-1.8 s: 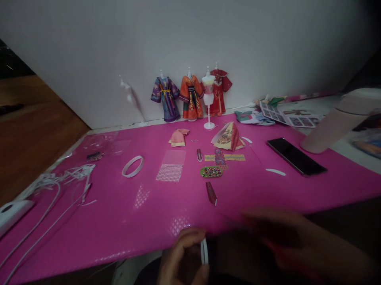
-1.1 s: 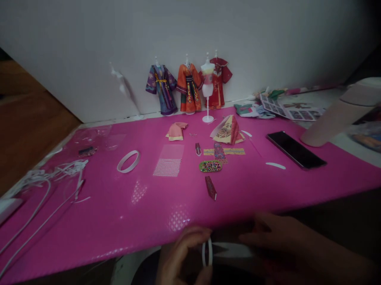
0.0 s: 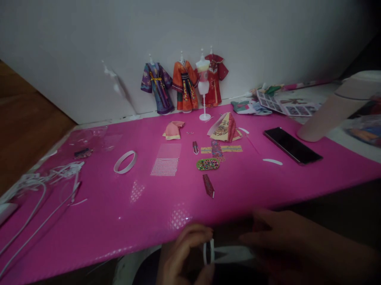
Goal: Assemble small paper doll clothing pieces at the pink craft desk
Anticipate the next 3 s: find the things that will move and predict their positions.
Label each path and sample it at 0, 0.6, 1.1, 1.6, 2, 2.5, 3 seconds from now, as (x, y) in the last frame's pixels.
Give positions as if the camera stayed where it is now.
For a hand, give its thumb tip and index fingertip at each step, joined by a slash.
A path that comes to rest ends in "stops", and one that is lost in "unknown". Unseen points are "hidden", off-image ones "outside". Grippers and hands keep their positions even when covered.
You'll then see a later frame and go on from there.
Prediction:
thin roll of double-sided tape: (209, 253) (208, 249) (209, 249) (210, 249) (210, 249) (205, 238) (169, 197)
red-handled scissors: (255, 255) (252, 255) (253, 255) (253, 255) (253, 257) (257, 247) (256, 240)
left hand: (210, 260)/(209, 239) (209, 259)/(207, 236) (207, 259)/(207, 236) (208, 260)/(207, 236) (209, 259)/(208, 236) (201, 241)/(205, 224) (170, 202)/(170, 194)
right hand: (274, 271)/(244, 266) (268, 274)/(239, 266) (270, 281)/(239, 265) (271, 280)/(243, 269) outside/(236, 262) (266, 270)/(241, 252) (269, 250)/(239, 238)

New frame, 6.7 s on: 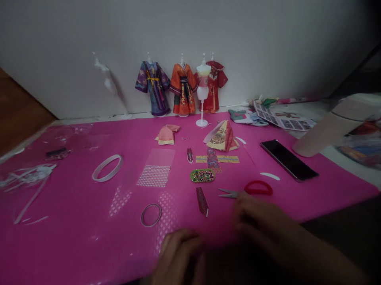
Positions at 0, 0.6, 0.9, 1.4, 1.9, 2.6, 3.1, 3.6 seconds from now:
dark red pointed paper clothing piece: (202, 202) (202, 203) (203, 205) (198, 206) (197, 211) (209, 213) (210, 210) (210, 210)
left hand: (190, 247)/(200, 240) (189, 220)/(207, 207) (194, 220)/(203, 205) (193, 225)/(201, 205) (194, 245)/(202, 230) (213, 248)/(214, 224) (209, 231)/(214, 240) (202, 236)/(207, 248)
right hand: (236, 222)/(241, 234) (230, 216)/(236, 224) stops

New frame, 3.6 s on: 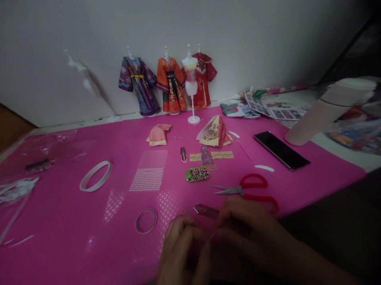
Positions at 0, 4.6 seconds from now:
left hand: (200, 238)/(205, 250) (204, 240)/(207, 224)
right hand: (220, 232)/(220, 234) (208, 206)/(210, 210)

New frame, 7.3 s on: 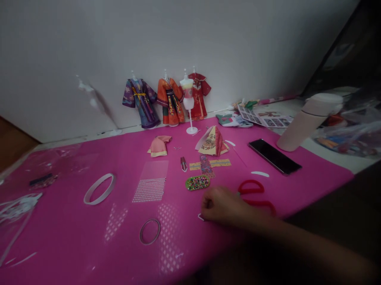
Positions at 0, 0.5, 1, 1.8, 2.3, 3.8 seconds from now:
right hand: (199, 215)/(203, 211) (207, 214)/(208, 215) (208, 215)/(210, 217) (209, 214)/(210, 217) (208, 216)/(211, 215) (209, 206)/(207, 206)

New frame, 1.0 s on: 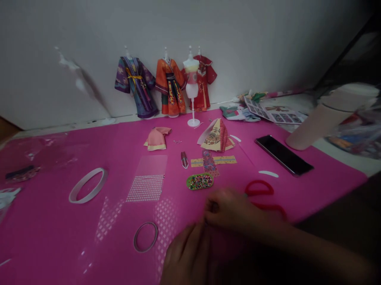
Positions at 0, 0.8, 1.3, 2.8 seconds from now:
right hand: (211, 217)/(213, 220) (212, 217)/(214, 220) (211, 218)/(215, 219) (213, 208)/(210, 208)

